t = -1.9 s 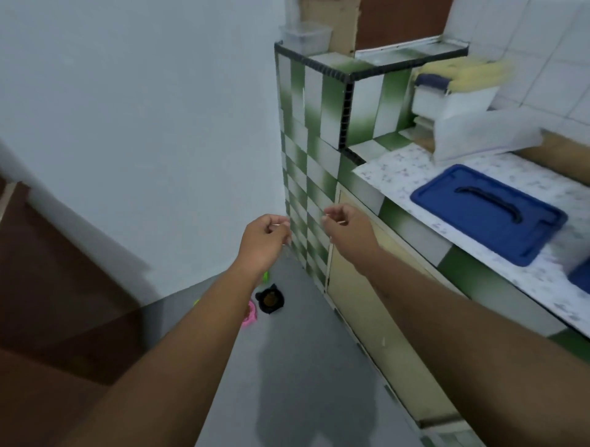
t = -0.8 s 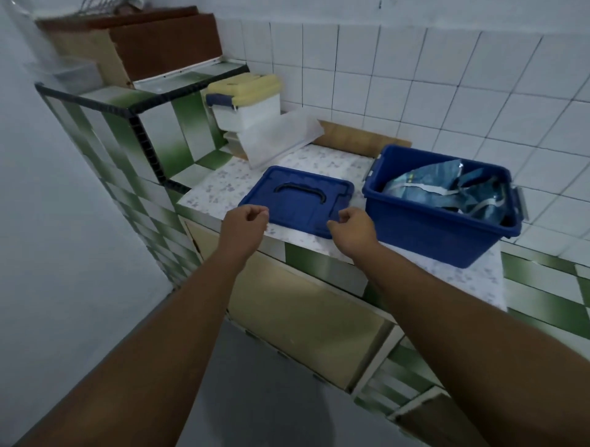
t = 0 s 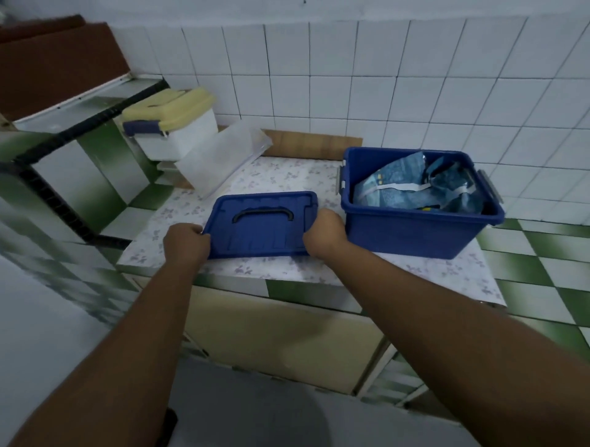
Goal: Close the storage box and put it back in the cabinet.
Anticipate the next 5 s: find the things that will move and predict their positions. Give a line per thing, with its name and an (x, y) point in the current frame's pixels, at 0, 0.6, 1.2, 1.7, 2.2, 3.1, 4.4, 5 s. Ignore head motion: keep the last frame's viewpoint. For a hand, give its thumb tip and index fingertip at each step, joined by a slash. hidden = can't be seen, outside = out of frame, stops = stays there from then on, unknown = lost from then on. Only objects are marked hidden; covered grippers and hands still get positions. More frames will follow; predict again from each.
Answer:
blue box lid with black handle: (262, 223) (237, 203) (355, 149) (420, 176) (414, 178) (411, 179) stops
blue plastic storage box: (417, 210) (417, 210) (417, 210) (417, 210) (417, 210) (413, 222) stops
left hand: (205, 238)/(207, 239) (168, 218)/(166, 209) (286, 160)/(280, 154) (356, 174)/(349, 165) (349, 178)/(346, 175) (342, 181)/(339, 185) (341, 176)/(344, 178) (352, 176)/(347, 180)
right hand: (312, 232)/(316, 231) (303, 217)/(299, 206) (444, 167)/(436, 166) (501, 194)/(498, 183) (488, 193)/(488, 188) (480, 190)/(497, 197) (481, 188)/(486, 193) (468, 183)/(486, 192)

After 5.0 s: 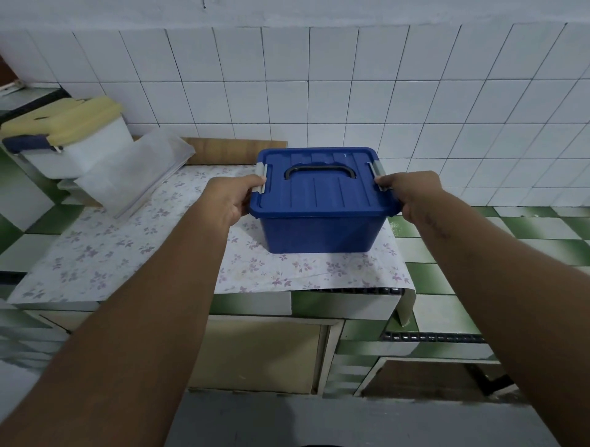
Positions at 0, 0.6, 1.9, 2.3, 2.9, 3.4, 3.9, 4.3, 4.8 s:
blue box lid with black handle: (320, 181) (321, 180) (401, 223) (521, 308) outside outside (458, 393) (417, 367) (399, 352)
blue plastic storage box: (320, 221) (320, 221) (396, 276) (506, 367) outside outside (455, 409) (415, 384) (397, 370)
left hand: (266, 180)/(263, 185) (264, 173)/(258, 182) (322, 215)/(312, 225) (422, 287)/(418, 295) (580, 424)/(584, 428) outside/(506, 444) (425, 400)/(424, 386) (388, 371)/(384, 360) (372, 358)/(370, 348)
right hand: (370, 179)/(387, 186) (379, 177)/(389, 185) (487, 219)/(495, 227) outside outside outside (497, 402)/(495, 397) (450, 377)/(450, 373) (428, 362)/(429, 355)

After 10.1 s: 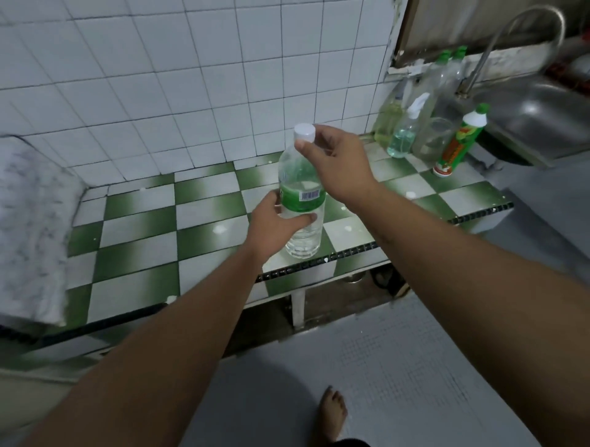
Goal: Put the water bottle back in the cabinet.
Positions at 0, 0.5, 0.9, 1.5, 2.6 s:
clear water bottle with green label: (302, 194) (241, 310) (256, 357) (264, 340) (255, 311)
left hand: (315, 216)/(294, 196) (256, 338)/(238, 302) (268, 375)/(252, 344) (271, 352)/(260, 336) (264, 323)/(254, 308)
right hand: (298, 142)/(299, 137) (225, 273)/(230, 258) (246, 339)/(245, 324) (260, 331)/(259, 320) (251, 301)/(253, 291)

